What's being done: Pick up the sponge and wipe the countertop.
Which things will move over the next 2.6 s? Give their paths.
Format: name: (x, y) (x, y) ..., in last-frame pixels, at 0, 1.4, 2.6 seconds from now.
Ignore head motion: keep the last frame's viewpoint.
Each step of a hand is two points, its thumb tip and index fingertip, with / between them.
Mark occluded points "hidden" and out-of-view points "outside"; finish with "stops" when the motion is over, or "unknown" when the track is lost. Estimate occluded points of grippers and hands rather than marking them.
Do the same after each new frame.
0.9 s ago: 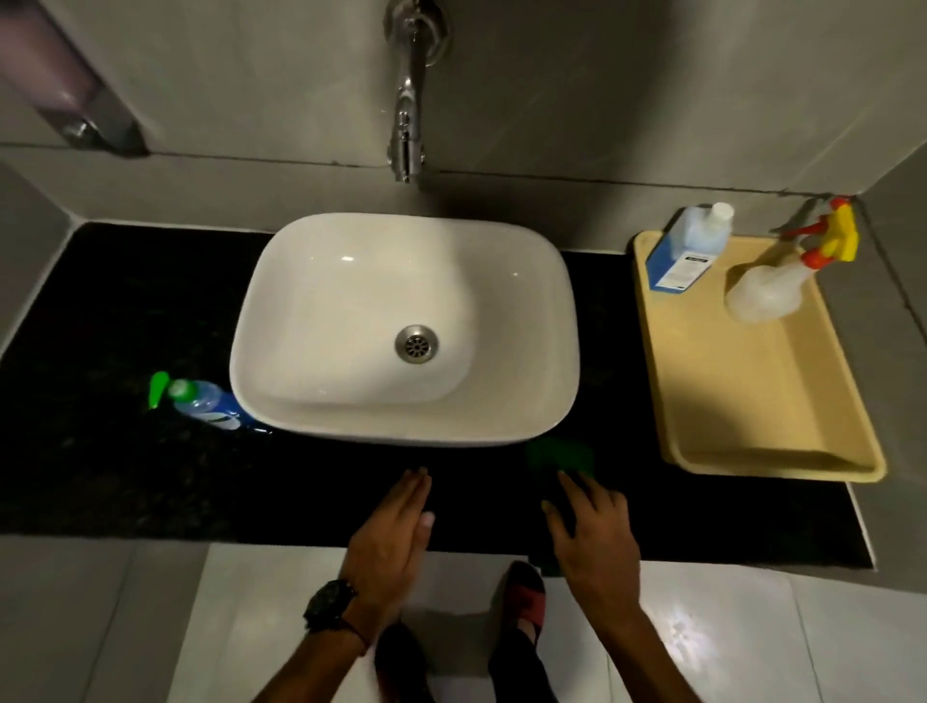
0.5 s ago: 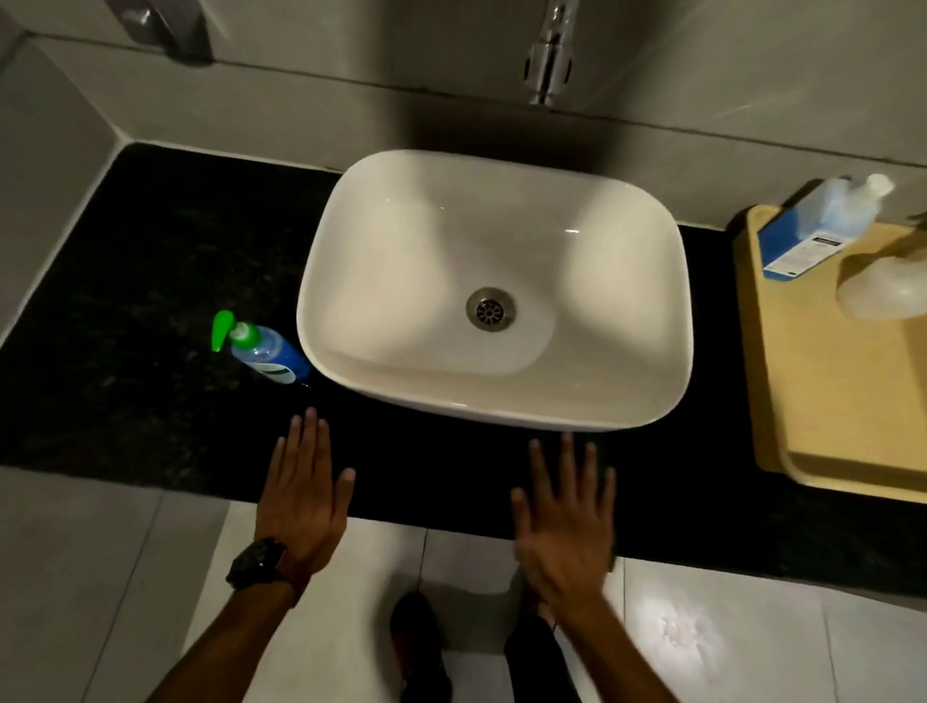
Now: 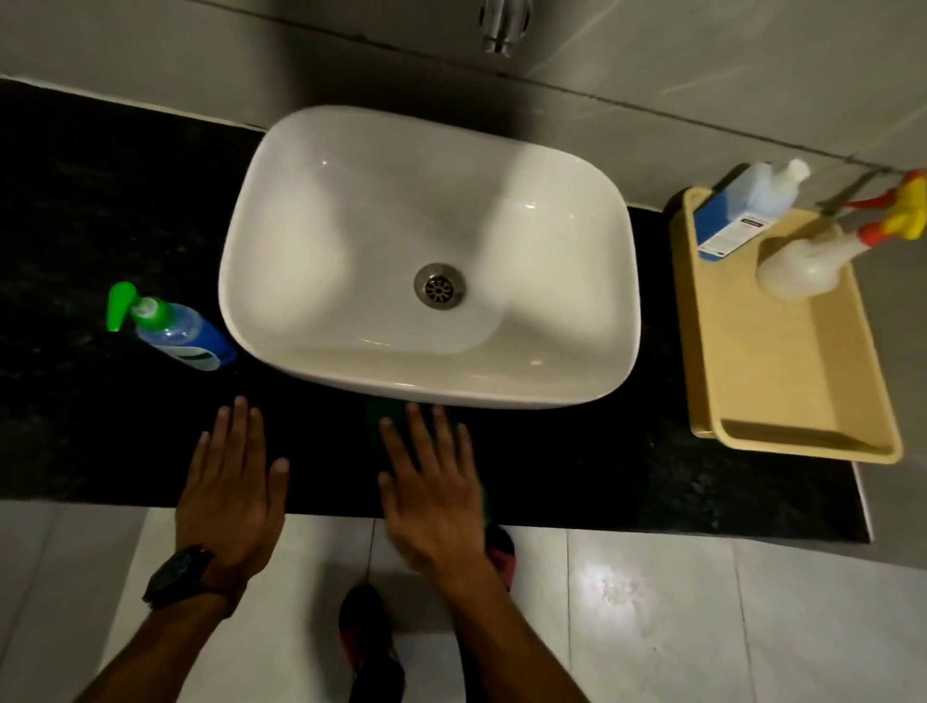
dark green scouring sponge: (413, 442) (588, 442) (822, 371)
left hand: (276, 459)/(245, 414) (371, 457)/(334, 414) (781, 357)/(731, 319)
right hand: (387, 474)/(392, 419) (556, 478)/(569, 436) (829, 372)/(826, 370)

